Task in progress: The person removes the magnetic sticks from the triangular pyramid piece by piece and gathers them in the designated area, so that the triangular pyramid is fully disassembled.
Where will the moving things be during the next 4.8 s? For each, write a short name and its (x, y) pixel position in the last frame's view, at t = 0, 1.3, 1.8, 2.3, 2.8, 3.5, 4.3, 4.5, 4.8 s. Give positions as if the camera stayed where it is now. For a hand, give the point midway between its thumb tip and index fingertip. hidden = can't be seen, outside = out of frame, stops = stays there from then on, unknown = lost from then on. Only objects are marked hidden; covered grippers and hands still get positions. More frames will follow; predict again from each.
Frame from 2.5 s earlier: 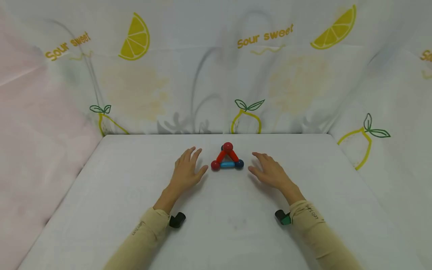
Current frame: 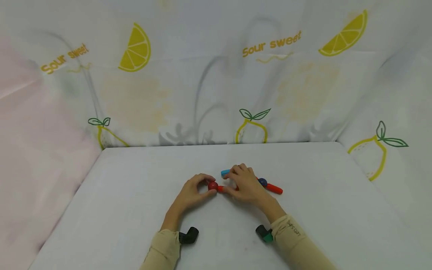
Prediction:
red magnetic ball: (213, 186) (217, 158) stops
red magnetic ball: hidden (244, 193) (241, 190) (243, 194) (244, 198) (246, 206) (246, 207) (247, 211) (247, 212)
dark blue magnetic ball: hidden (248, 170) (246, 170) (247, 171) (247, 173) (242, 179) (242, 180) (239, 184) (237, 186)
red magnetic stick: (222, 189) (232, 189) (231, 189) (217, 182) (207, 173) stops
light blue magnetic stick: (227, 173) (235, 172) (234, 172) (235, 173) (235, 176) (231, 182) (208, 179) stops
red magnetic stick: hidden (245, 184) (244, 178) (244, 181) (245, 183) (244, 192) (243, 193) (242, 197) (241, 199)
red magnetic stick: hidden (260, 176) (257, 177) (258, 177) (256, 179) (252, 182) (251, 181) (251, 184) (247, 184)
red magnetic stick: (275, 189) (281, 190) (280, 191) (281, 191) (284, 194) (282, 194) (281, 191) (281, 190) (278, 189)
light blue magnetic stick: hidden (251, 190) (250, 191) (251, 192) (253, 193) (252, 199) (255, 200) (254, 203) (253, 203)
left hand: (212, 187) (213, 156) (231, 191) (218, 185) (206, 173) (229, 183) (207, 181) (205, 180) (215, 178)
right hand: (221, 185) (235, 192) (235, 194) (236, 196) (238, 196) (238, 179) (242, 184) (240, 187) (238, 188)

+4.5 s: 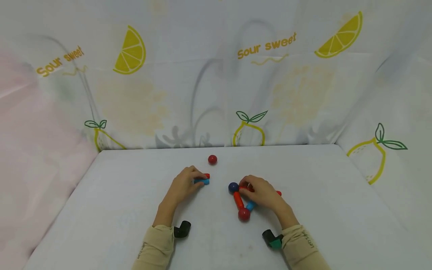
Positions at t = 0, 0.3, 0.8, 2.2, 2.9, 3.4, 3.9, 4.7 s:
red magnetic ball: (244, 214) (243, 215) (246, 214) (248, 200) (243, 197) (240, 195) stops
dark blue magnetic ball: (234, 187) (232, 188) (228, 191) (225, 159) (215, 167) stops
red magnetic stick: (238, 200) (237, 202) (236, 202) (238, 197) (237, 193) (228, 196) (210, 192) (202, 187)
red magnetic stick: (248, 187) (243, 187) (246, 187) (257, 184) (258, 181) (254, 179) stops
red magnetic stick: (277, 194) (275, 192) (277, 193) (282, 194) (282, 198) (282, 199) (283, 200) hidden
light blue magnetic stick: (250, 206) (249, 207) (252, 205) hidden hidden (249, 195) stops
left hand: (202, 183) (211, 181) (226, 192) (222, 161) (228, 181) (224, 198) (208, 194) (200, 187)
right hand: (237, 190) (234, 191) (237, 189) (235, 202) (231, 197) (234, 197) (235, 196) (242, 195)

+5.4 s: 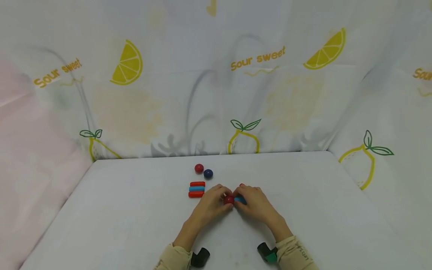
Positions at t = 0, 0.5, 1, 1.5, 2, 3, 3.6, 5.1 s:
red magnetic ball: (229, 200) (218, 169) stops
dark blue magnetic ball: hidden hidden hidden (247, 197) (236, 202) (239, 200) (239, 200) (237, 203)
red magnetic stick: (243, 186) (244, 186) (235, 190) (235, 194) (226, 206) (200, 198) (194, 198) (194, 196)
red magnetic stick: hidden hidden hidden hidden (240, 192) (225, 197) (225, 199) (197, 203)
light blue magnetic stick: (240, 200) (240, 199) (234, 206) (235, 209) (248, 210) (247, 200) stops
left hand: (229, 201) (219, 173) (218, 168) (231, 195) (220, 207) (199, 201) (197, 199) (196, 206)
right hand: (230, 200) (231, 203) (224, 209) (232, 211) (238, 207) (230, 202) (230, 203) (228, 206)

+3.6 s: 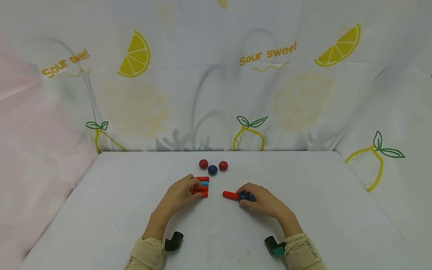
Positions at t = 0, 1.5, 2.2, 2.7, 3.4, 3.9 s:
dark blue magnetic ball: (243, 197) (241, 201) (238, 199) (233, 196) (236, 164) (234, 165)
red magnetic stick: (230, 196) (202, 199) (199, 198) (199, 198) hidden hidden
light blue magnetic stick: (251, 198) (250, 201) (250, 202) (244, 204) (246, 206) hidden
left hand: (202, 195) (200, 202) (208, 197) (232, 196) (233, 164) unknown
right hand: (234, 200) (233, 203) (246, 203) (240, 205) (239, 207) unknown

